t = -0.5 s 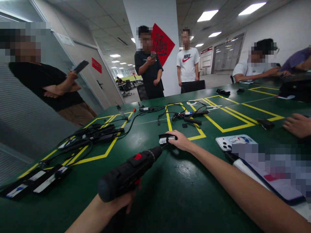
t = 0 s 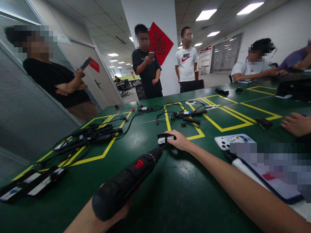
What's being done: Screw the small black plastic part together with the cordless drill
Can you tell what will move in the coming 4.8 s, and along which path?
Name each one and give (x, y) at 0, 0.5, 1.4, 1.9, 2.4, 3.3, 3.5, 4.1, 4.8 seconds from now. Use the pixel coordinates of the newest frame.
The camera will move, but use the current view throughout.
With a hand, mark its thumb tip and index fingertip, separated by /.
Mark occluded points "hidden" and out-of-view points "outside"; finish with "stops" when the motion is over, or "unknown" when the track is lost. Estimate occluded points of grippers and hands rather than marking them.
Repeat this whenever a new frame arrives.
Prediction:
black and red cordless drill: (141, 188) (160, 203) (174, 209) stops
small black plastic part with white label: (166, 138) (166, 139) (166, 140) (164, 144) (162, 142) (160, 140) (159, 140) (162, 138) (161, 142)
right hand: (169, 140)/(164, 133) (169, 141)/(164, 134) (172, 133)/(168, 131) (167, 141)/(164, 135) (166, 146)/(164, 139) (164, 142)/(158, 138) (163, 142)/(158, 138) (162, 141)/(158, 137) (163, 141)/(164, 139)

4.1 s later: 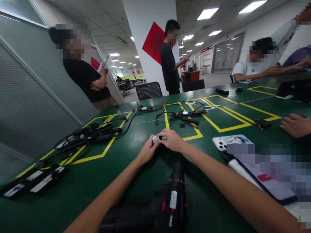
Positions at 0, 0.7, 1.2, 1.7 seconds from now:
right hand: (160, 141)/(156, 137) (160, 141)/(161, 139) (159, 143)/(158, 139) (167, 129)/(164, 131)

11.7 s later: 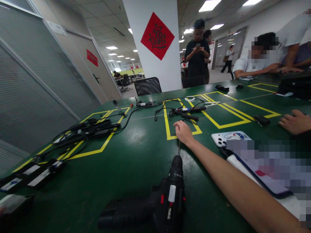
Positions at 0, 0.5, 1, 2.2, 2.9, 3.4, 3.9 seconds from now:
small black plastic part with white label: hidden hidden (104, 157) (162, 138) stops
right hand: (178, 126)/(173, 126) (178, 126)/(174, 127) (177, 120)/(172, 120) (164, 147)/(161, 134) (169, 129)/(167, 129) (169, 129)/(167, 132) (164, 138)/(164, 130)

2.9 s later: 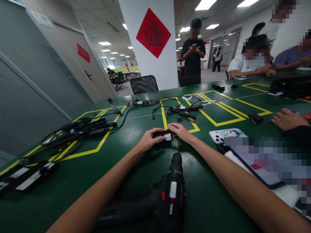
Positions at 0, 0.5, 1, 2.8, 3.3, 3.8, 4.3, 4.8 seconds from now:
black and red cordless drill: (169, 197) (169, 197) (169, 197) hidden hidden (111, 166) (176, 144) (199, 141)
left hand: (164, 137)/(165, 130) (162, 134)/(162, 125) (158, 176)/(163, 168) unknown
right hand: (168, 127)/(166, 127) (168, 127)/(166, 130) (164, 136)/(162, 128) (163, 138)/(162, 129) (164, 137)/(162, 129) (167, 127)/(165, 120) (163, 159)/(161, 147) (187, 153)/(184, 151)

